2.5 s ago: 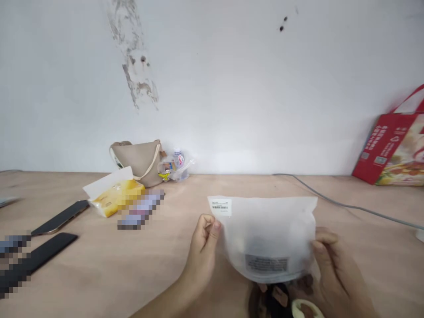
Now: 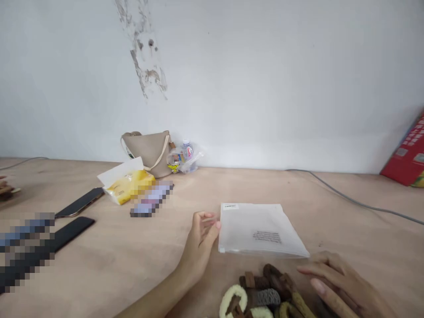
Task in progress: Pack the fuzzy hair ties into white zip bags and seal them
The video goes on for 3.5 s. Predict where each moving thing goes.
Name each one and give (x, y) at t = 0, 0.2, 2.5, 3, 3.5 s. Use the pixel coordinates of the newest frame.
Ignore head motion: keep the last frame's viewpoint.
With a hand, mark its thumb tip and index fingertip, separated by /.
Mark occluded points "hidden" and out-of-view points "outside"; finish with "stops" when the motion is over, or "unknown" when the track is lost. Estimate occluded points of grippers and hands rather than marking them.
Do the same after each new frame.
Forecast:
olive fuzzy hair tie: (302, 305) (302, 305) (287, 271) (257, 231) (257, 231)
olive fuzzy hair tie: (288, 312) (288, 312) (288, 312) outside (270, 245)
left hand: (221, 225)/(215, 224) (230, 256)/(225, 240) (228, 231)/(248, 214) (227, 228)/(245, 209) (226, 231)/(246, 212)

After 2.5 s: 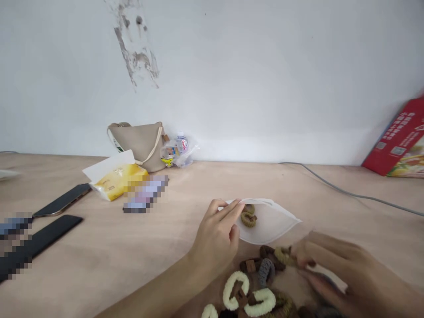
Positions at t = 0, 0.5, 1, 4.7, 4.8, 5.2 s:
white translucent zip bag: (264, 220) (263, 220) (264, 221) (278, 235) (279, 236) (275, 235)
olive fuzzy hair tie: (286, 255) (257, 220) (257, 220) hidden hidden hidden
olive fuzzy hair tie: (284, 305) (270, 308) (269, 233) stops
grey fuzzy hair tie: hidden hidden hidden hidden (335, 310) (240, 212)
left hand: (229, 221)/(248, 204) (228, 219)/(244, 200) (227, 222)/(246, 203) (236, 228)/(256, 207) (237, 228)/(259, 207) (232, 225)/(253, 203)
right hand: (298, 260)/(290, 260) (268, 301)/(277, 312) (279, 271)/(275, 281) unknown

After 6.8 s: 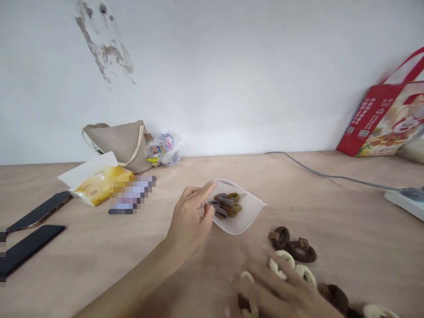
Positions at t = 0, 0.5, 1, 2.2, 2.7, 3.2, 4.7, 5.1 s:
white translucent zip bag: (236, 206) (239, 208) (251, 219) (246, 222) (247, 223) (247, 223) (246, 226) (238, 223)
cream fuzzy hair tie: (248, 294) (273, 274) stops
cream fuzzy hair tie: (380, 312) (380, 312) (380, 312) (380, 312) (380, 312) (380, 312) (380, 312) (340, 297)
brown fuzzy hair tie: (279, 238) (279, 238) (285, 231) (236, 236) (236, 236) hidden hidden hidden
brown fuzzy hair tie: (301, 250) hidden hidden (284, 244) (228, 217) hidden hidden hidden
brown fuzzy hair tie: (333, 297) (333, 297) (333, 297) hidden hidden (239, 218) hidden hidden
left hand: (205, 205)/(217, 183) (205, 210)/(222, 187) (212, 222)/(232, 197) (210, 226)/(228, 199) (210, 222)/(228, 197) (213, 226)/(231, 200) (208, 226)/(227, 199) (205, 221)/(219, 194)
right hand: outside/(237, 312) (297, 258)/(288, 267) (310, 250)/(284, 241) (305, 264)/(287, 269) unknown

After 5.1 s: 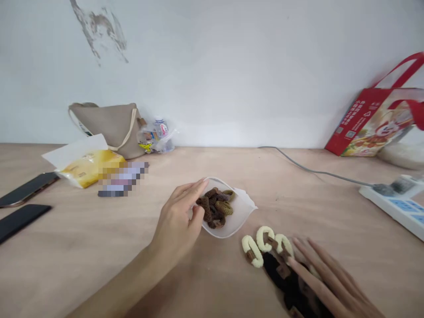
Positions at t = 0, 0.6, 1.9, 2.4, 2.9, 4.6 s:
white translucent zip bag: (226, 207) (226, 208) (236, 194) (224, 186) (231, 192) (242, 207)
cream fuzzy hair tie: (284, 246) (284, 246) (251, 196) (229, 186) hidden hidden
cream fuzzy hair tie: (252, 251) (252, 251) (252, 251) (252, 251) (230, 234) (243, 202)
cream fuzzy hair tie: (312, 273) (274, 258) hidden (245, 223) (237, 192) hidden
left hand: (195, 204)/(209, 180) (198, 203)/(211, 181) (207, 192)/(220, 169) (197, 183)/(210, 162) (202, 187)/(216, 165) (214, 201)/(232, 186)
right hand: (292, 307)/(278, 262) (294, 266)/(272, 256) (272, 230)/(254, 225) (257, 231)/(243, 230) (235, 247)/(235, 251) unknown

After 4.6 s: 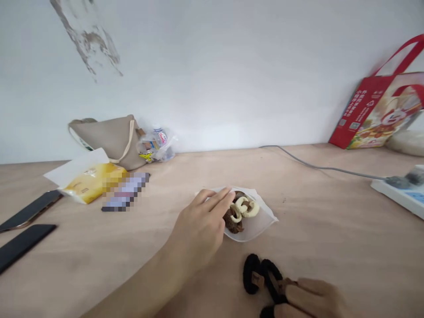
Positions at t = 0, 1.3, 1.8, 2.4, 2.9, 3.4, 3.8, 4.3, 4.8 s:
white translucent zip bag: (246, 214) (246, 217) (241, 215) (244, 215) (245, 217) (243, 231) (238, 240) (249, 265) (254, 261)
black fuzzy hair tie: (252, 274) (252, 274) (252, 274) (236, 226) (231, 218) hidden hidden hidden hidden
black fuzzy hair tie: (272, 278) (274, 292) (233, 209) (236, 203) (236, 203) hidden hidden hidden hidden
left hand: (217, 210)/(234, 192) (209, 219)/(235, 191) (209, 219)/(237, 196) (208, 221)/(237, 197) (207, 216)/(218, 202) (206, 212)/(190, 205) (195, 217)/(183, 208) (220, 273)/(208, 208) (263, 271)/(250, 223)

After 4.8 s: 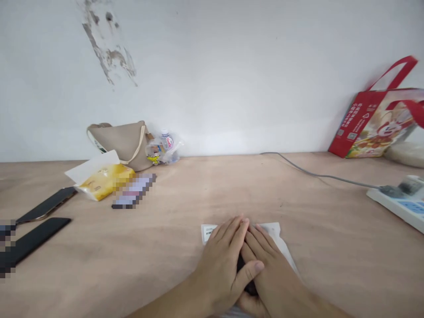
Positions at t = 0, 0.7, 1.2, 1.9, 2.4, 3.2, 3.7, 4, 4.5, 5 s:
white translucent zip bag: (250, 258) (250, 271) (237, 261) (252, 254) (245, 248) (247, 203) (240, 187) (248, 204) (232, 208) (235, 195)
left hand: (258, 266)/(248, 223) outside/(227, 241) (256, 299)/(263, 309) (218, 281)/(223, 286) (211, 238)/(214, 245) (209, 193)/(209, 201) (212, 190)/(217, 187) (215, 205)/(221, 201) (203, 201)/(196, 200) (209, 210)/(219, 214)
right hand: (245, 284)/(229, 234) (282, 307)/(285, 244) (280, 267)/(270, 250) unknown

